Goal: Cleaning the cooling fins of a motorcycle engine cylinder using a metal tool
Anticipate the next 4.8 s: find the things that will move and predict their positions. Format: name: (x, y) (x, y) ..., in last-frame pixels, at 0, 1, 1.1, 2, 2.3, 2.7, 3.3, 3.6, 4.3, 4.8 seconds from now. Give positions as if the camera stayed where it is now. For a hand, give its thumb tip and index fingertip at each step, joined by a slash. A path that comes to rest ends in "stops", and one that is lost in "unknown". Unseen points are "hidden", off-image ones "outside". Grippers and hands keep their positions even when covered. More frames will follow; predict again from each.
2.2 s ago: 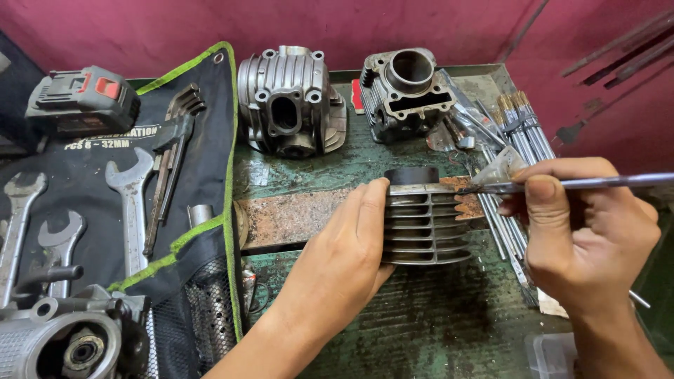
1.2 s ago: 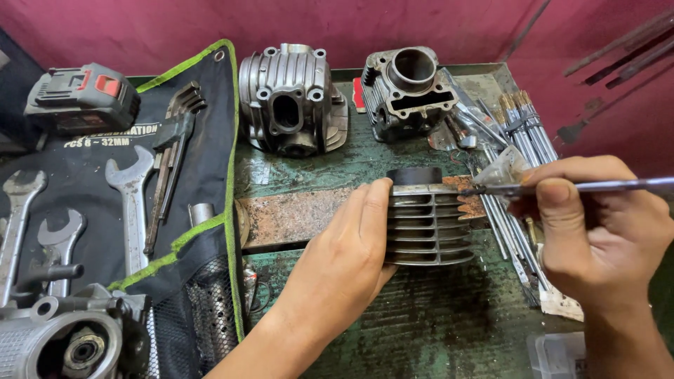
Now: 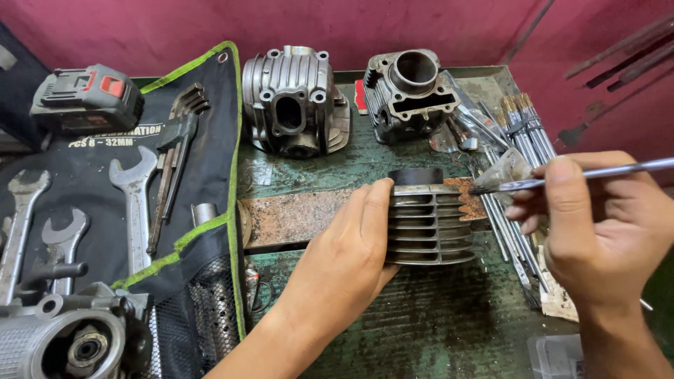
finned metal engine cylinder: (423, 221) (414, 213) (411, 212) (391, 227) (394, 224) (396, 217) (400, 218) (401, 220) (403, 222) (407, 224)
thin brush with metallic handle: (584, 176) (534, 188) (528, 188) (531, 213) (528, 218) (553, 218) (570, 202) (551, 217) (560, 220) (550, 224)
left hand: (390, 260)/(389, 183) (388, 264)/(386, 178) (395, 268)/(385, 181) (359, 275)/(386, 177) (367, 273)/(386, 172) (372, 267)/(380, 165) (372, 276)/(385, 168) (375, 279)/(384, 170) (382, 281)/(387, 174) (381, 284)/(389, 175)
right hand: (559, 158)/(549, 174) (548, 193)/(542, 181) (547, 195)/(540, 183) (536, 211)/(531, 207) (506, 213)/(497, 200) (537, 207)/(530, 202) (540, 193)/(538, 184) (520, 200)/(512, 193) (525, 203)/(519, 193) (522, 208)/(515, 196)

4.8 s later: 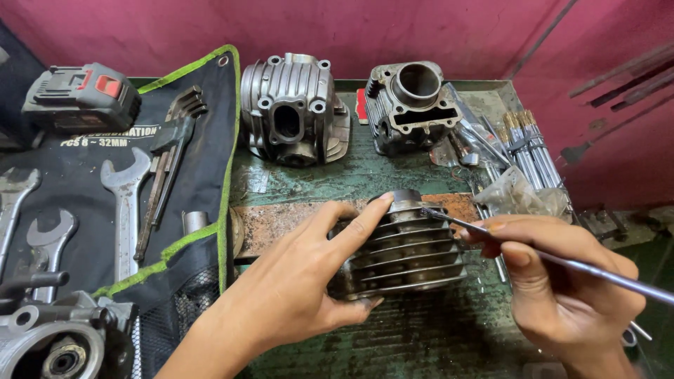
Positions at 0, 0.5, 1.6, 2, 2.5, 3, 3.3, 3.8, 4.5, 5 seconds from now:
finned metal engine cylinder: (401, 247) (402, 249) (403, 252) (403, 253) (402, 255) (407, 264) (407, 262) (412, 270) stops
thin brush with metallic handle: (550, 257) (569, 250) (565, 260) (568, 256) (576, 264) (588, 279) (593, 276) (592, 282) (619, 261) (604, 261)
left hand: (372, 308)/(385, 196) (375, 308)/(386, 197) (373, 312)/(389, 200) (372, 315)/(390, 201) (368, 318)/(392, 201) (367, 323)/(402, 212) (368, 324)/(402, 213) (370, 325)/(409, 220) stops
right hand: (520, 239)/(514, 225) (522, 231)/(516, 218) (530, 243)/(519, 230) (519, 241)/(510, 226) (535, 249)/(527, 232) (554, 264)/(537, 244) (552, 254)/(542, 241) (552, 270)/(531, 252) (604, 252)/(581, 238) (556, 239)/(548, 241)

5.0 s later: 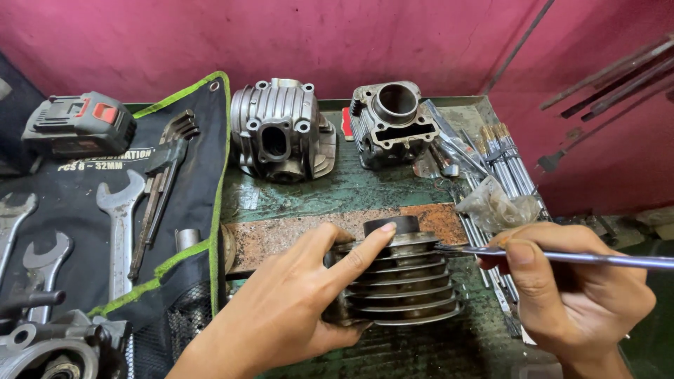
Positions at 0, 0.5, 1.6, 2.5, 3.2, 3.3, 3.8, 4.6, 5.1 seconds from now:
finned metal engine cylinder: (394, 275) (396, 276) (399, 276) (402, 276) (403, 279) (403, 279) (401, 274) (406, 280) (408, 280)
thin brush with metallic handle: (560, 257) (542, 271) (555, 268) (568, 247) (568, 249) (568, 246) (565, 252) (572, 266) (578, 258)
left hand: (357, 329)/(388, 228) (360, 329)/(392, 229) (366, 332)/(394, 228) (366, 334)/(398, 230) (371, 337)/(398, 231) (370, 338)/(398, 231) (366, 337)/(392, 227) (370, 340)/(402, 233) (372, 340)/(404, 233)
right hand: (518, 238)/(513, 241) (508, 251)/(497, 247) (511, 249)/(507, 245) (534, 224)/(527, 232) (535, 226)/(528, 235) (537, 220)/(530, 232) (524, 229)/(519, 236) (527, 240)/(521, 242) (535, 227)/(523, 236)

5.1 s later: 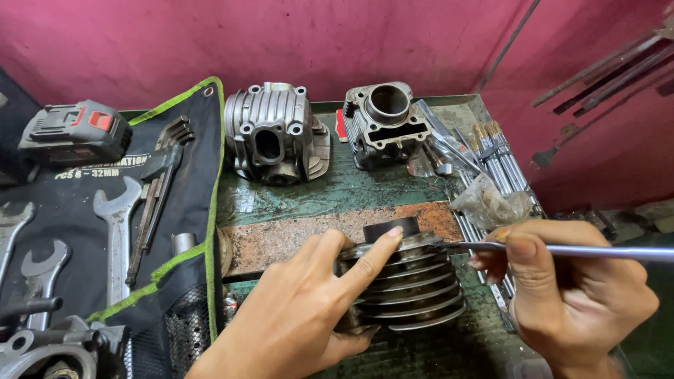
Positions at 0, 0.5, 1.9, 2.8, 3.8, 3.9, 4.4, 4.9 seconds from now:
finned metal engine cylinder: (399, 278) (399, 277) (371, 253) (349, 269) (345, 248) (343, 251) (343, 251) (354, 253)
thin brush with metallic handle: (561, 251) (555, 258) (522, 232) (484, 233) (472, 245) (500, 237) (496, 254) (504, 271)
left hand: (366, 338)/(394, 231) (367, 339)/(396, 231) (355, 309)/(351, 202) (337, 316)/(343, 217) (379, 312)/(318, 199) (373, 312)/(319, 202) (370, 313)/(317, 198) (385, 322)/(327, 203)
right hand: (519, 222)/(510, 230) (507, 231)/(502, 233) (493, 223)/(493, 205) (452, 222)/(442, 205) (441, 234)/(426, 202) (478, 229)/(471, 187) (506, 250)/(490, 242) (503, 261)/(487, 256)

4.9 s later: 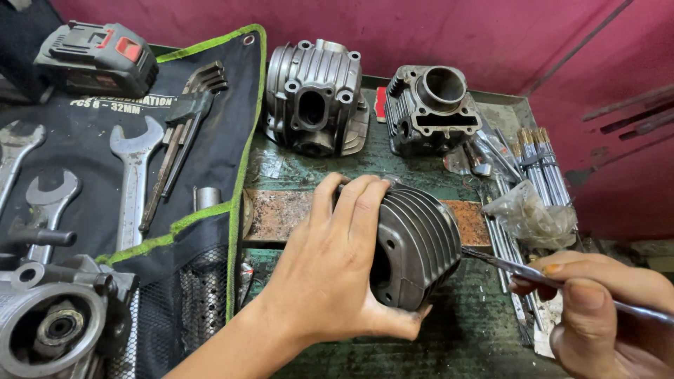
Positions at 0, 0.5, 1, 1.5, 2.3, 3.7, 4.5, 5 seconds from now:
finned metal engine cylinder: (404, 242) (406, 246) (412, 254) (421, 259) (415, 256) stops
thin brush with metallic handle: (574, 291) (573, 288) (582, 294) (587, 285) (592, 287) (606, 307) (600, 294) (606, 299)
left hand: (425, 320)/(385, 183) (427, 339)/(385, 189) (422, 357)/(394, 201) (412, 363)/(413, 211) (409, 361)/(401, 206) (414, 365)/(401, 209) (410, 368)/(399, 209) (413, 362)/(400, 207)
right hand: (580, 280)/(552, 270) (561, 270)/(542, 264) (561, 269)/(544, 261) (558, 267)/(538, 264) (541, 264)/(531, 265) (539, 280)/(534, 287) (550, 270)/(540, 268) (569, 270)/(544, 270)

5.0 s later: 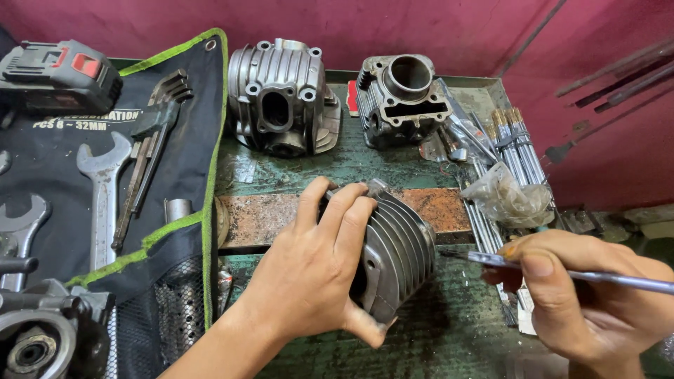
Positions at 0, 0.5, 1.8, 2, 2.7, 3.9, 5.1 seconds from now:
finned metal engine cylinder: (384, 251) (382, 249) (373, 241) (372, 240) (377, 242) (381, 242) (382, 246)
thin brush with metallic handle: (563, 274) (553, 280) (536, 319) (530, 314) (534, 315) (551, 261) (553, 255)
left hand: (391, 352)/(364, 200) (388, 356)/(360, 200) (383, 342)/(350, 189) (384, 341)/(350, 188) (389, 339)/(351, 188) (391, 340)/(356, 190) (390, 345)/(360, 193)
right hand: (526, 248)/(507, 250) (511, 269)/(491, 261) (475, 294)/(466, 287) (472, 288)/(462, 283) (468, 289)/(461, 286) (508, 250)/(494, 244) (518, 245)/(503, 246)

